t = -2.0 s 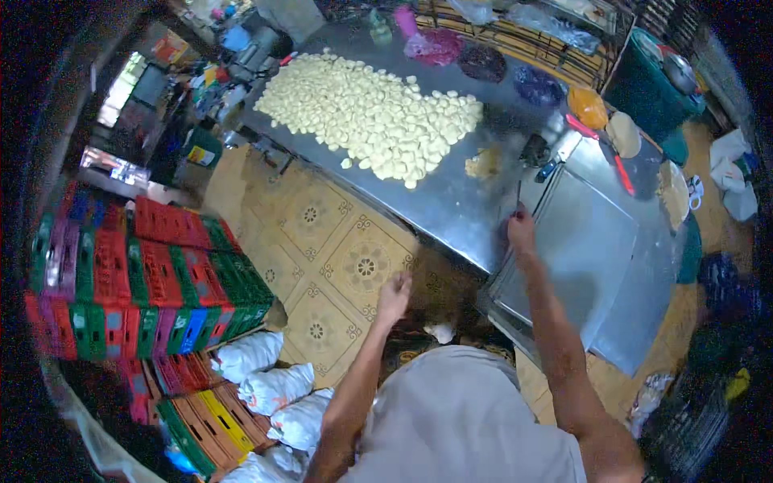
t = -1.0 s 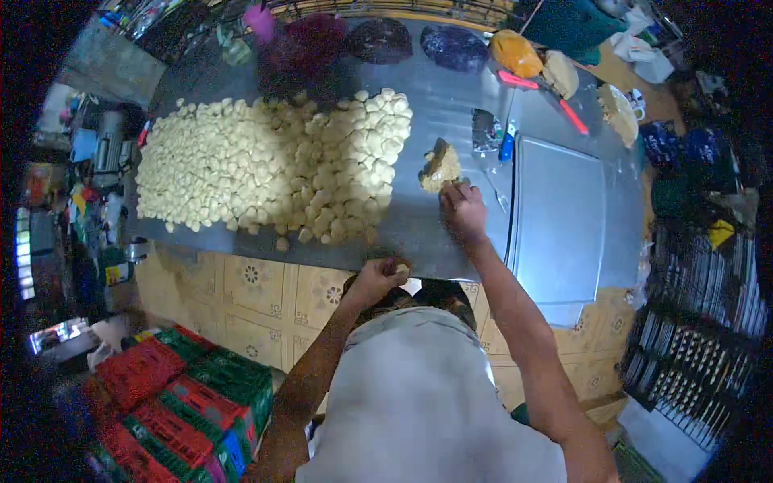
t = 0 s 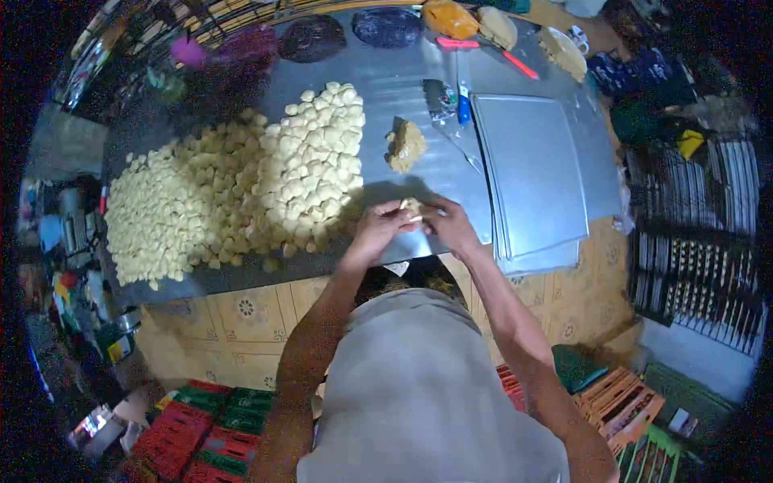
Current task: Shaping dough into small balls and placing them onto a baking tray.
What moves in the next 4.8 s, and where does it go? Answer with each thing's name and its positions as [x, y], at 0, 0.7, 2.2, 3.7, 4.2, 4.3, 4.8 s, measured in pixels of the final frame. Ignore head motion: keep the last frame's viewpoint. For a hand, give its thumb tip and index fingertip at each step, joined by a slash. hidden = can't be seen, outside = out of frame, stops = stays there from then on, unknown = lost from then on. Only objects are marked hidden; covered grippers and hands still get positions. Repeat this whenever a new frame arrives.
pale dough ball: [412, 209] [410, 219] [494, 108] stops
pale dough ball: hidden hidden [394, 228] [411, 186] [407, 207] [408, 204] [415, 212]
left hand: [406, 210]/[412, 207] [411, 232]/[412, 225] [389, 247]/[387, 232] [413, 199]/[412, 197] [408, 212]/[411, 209] [410, 215]/[414, 213] [410, 228]/[409, 221]
right hand: [432, 214]/[425, 198] [420, 221]/[413, 217] [493, 127]/[496, 116] [418, 196]/[411, 183] [418, 207]/[412, 200] [419, 210]/[413, 203] [422, 218]/[419, 213]

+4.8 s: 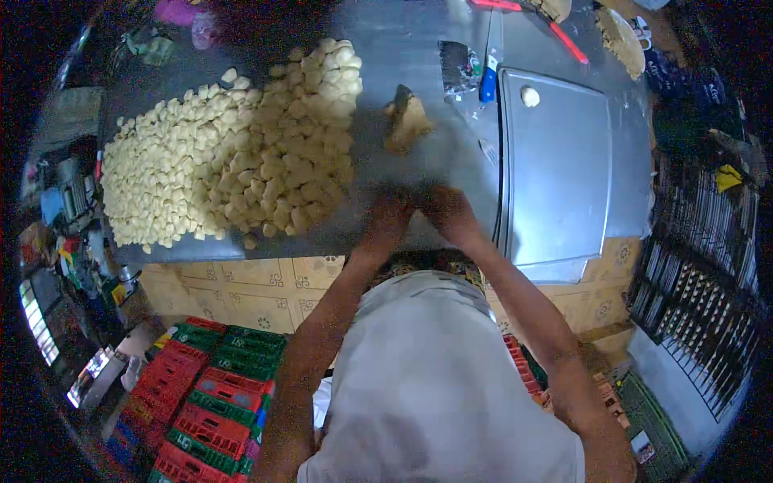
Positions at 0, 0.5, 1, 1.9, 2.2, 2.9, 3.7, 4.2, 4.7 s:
pale dough ball: [414, 199] [412, 213] [545, 115] [540, 121] stops
pale dough ball: hidden hidden [393, 222] [385, 217] [416, 171] [412, 184] [408, 213] [413, 223] [563, 104]
left hand: [408, 212]/[409, 203] [329, 185]/[329, 165] [374, 236]/[380, 211] [380, 218]/[385, 207] [408, 197]/[408, 188] [411, 189]/[417, 170] [398, 223]/[399, 202] [377, 210]/[382, 182] [359, 189]/[363, 167]
right hand: [423, 206]/[420, 198] [424, 210]/[422, 199] [535, 132]/[544, 119] [435, 136]/[436, 132] [423, 180]/[418, 166] [428, 183]/[427, 176] [413, 217]/[416, 203] [413, 219]/[415, 207] [548, 117]/[555, 107]

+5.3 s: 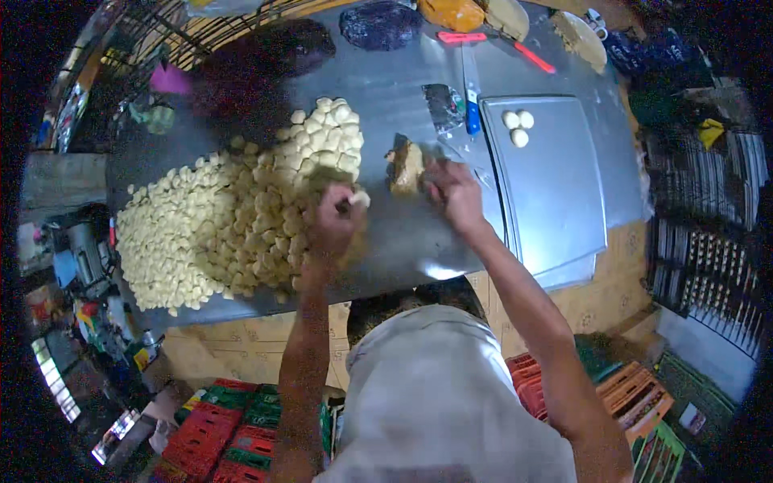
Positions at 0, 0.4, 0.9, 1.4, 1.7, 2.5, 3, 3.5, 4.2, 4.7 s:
pale dough ball: [359, 199] [399, 262] [407, 212] [401, 235] [405, 234] [481, 171] [522, 136] [533, 136] stops
pale dough ball: hidden hidden hidden hidden hidden hidden hidden hidden [391, 264] [413, 208]
left hand: [354, 224]/[352, 205] [400, 271]/[396, 255] [405, 242]/[402, 234] [406, 237]/[412, 227] [429, 229]/[427, 215] [408, 280]/[422, 259] [407, 247]/[409, 230] [323, 154]/[323, 143] [396, 271]/[394, 253] [426, 217]/[420, 206]
right hand: [432, 187]/[430, 172] [425, 186]/[425, 176] [416, 224]/[412, 222] [416, 241]/[405, 230] [418, 233]/[404, 222] [429, 247]/[428, 231] [525, 154]/[525, 142] [512, 178]/[509, 169] [415, 185]/[416, 177] [434, 228]/[422, 216]

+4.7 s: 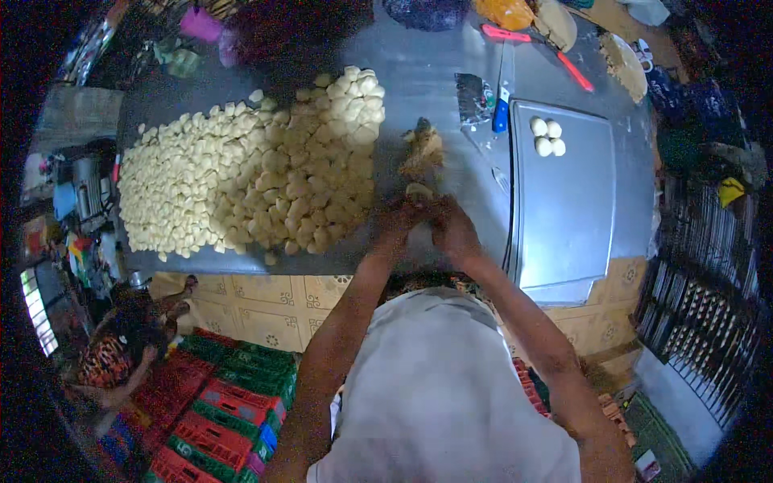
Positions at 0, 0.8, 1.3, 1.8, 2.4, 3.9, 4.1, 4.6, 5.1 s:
pale dough ball: [418, 194] [415, 226] [423, 233] [439, 215] [564, 127] stops
pale dough ball: hidden hidden hidden hidden [420, 241] [412, 217] [414, 216] [421, 226] [482, 191]
left hand: [429, 206]/[426, 194] [414, 226]/[416, 217] [421, 251]/[423, 237] [320, 220]/[318, 201] [412, 257]/[414, 246] [424, 201]/[427, 203] [424, 208]/[427, 209] [413, 223]/[414, 211] [438, 248]/[455, 234]
right hand: [436, 218]/[426, 203] [419, 227]/[413, 216] [426, 231]/[424, 227] [439, 224]/[438, 211] [555, 142]/[554, 133] [428, 212]/[425, 205] [426, 216]/[424, 209] [441, 218]/[440, 206] [440, 221]/[438, 220]

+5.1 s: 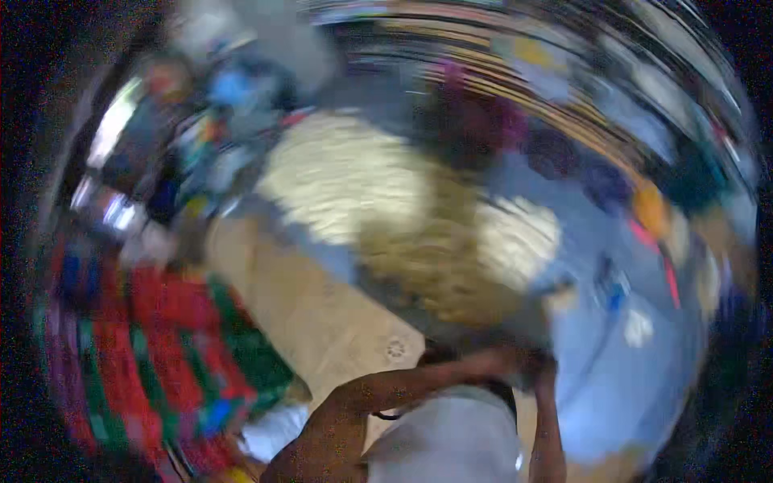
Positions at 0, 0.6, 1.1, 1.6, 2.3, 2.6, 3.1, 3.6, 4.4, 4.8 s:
pale dough ball: [575, 342] [634, 331] [636, 339] stops
pale dough ball: hidden hidden hidden [482, 314] [525, 325] [523, 330] [526, 334] [518, 350] [546, 345] [649, 332]
left hand: [520, 370]/[536, 367] [492, 352]/[499, 345] [472, 274]/[476, 263] [479, 321]/[484, 309] [508, 343]/[515, 331] [516, 343]/[521, 337] [516, 342]/[519, 338] [506, 353]/[513, 347] [496, 339]/[506, 328] [539, 364]/[545, 359]
right hand: [528, 353]/[527, 352] [626, 342]/[626, 339] [605, 348]/[609, 342] [531, 313]/[536, 304] [531, 334]/[528, 325] [535, 341]/[538, 327] [533, 338]/[537, 321] [526, 355]/[520, 349] [546, 350]/[550, 343] [641, 340]/[644, 336]

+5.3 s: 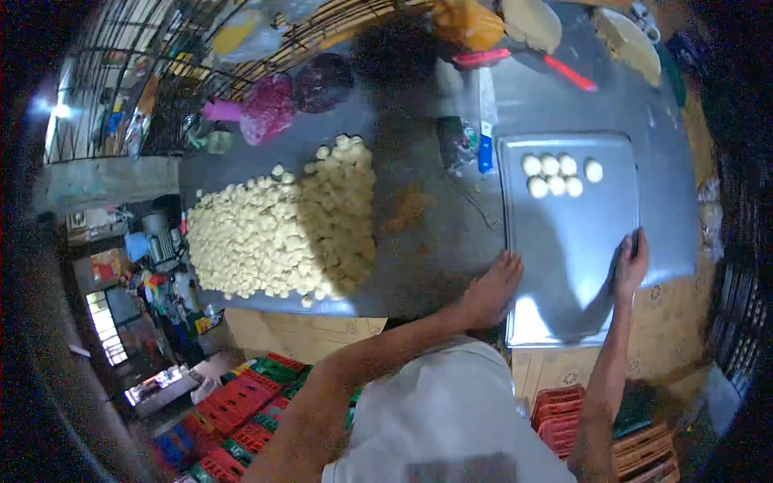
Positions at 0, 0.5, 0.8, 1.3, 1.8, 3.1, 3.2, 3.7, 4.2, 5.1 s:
pale dough ball: hidden hidden [314, 181] [356, 286] [394, 242] [412, 284] [412, 289] [429, 278] [592, 199] [573, 210]
metal baking tray: [571, 235] [561, 251] stops
left hand: [510, 295]/[521, 266] [329, 158]/[328, 153] [341, 178]/[339, 169] [379, 289]/[381, 278] [411, 257]/[414, 248] [417, 287]/[425, 272] [419, 293]/[429, 275] [353, 237]/[351, 221] [336, 236]/[334, 226] [403, 283]/[409, 280]
right hand: [630, 240]/[641, 230] [547, 256]/[553, 239] [416, 247]/[415, 237] [418, 238]/[423, 235] [418, 259]/[415, 246] [428, 288]/[428, 278] [427, 289]/[428, 281] [441, 278]/[444, 265] [585, 211]/[592, 205] [422, 252]/[423, 244]

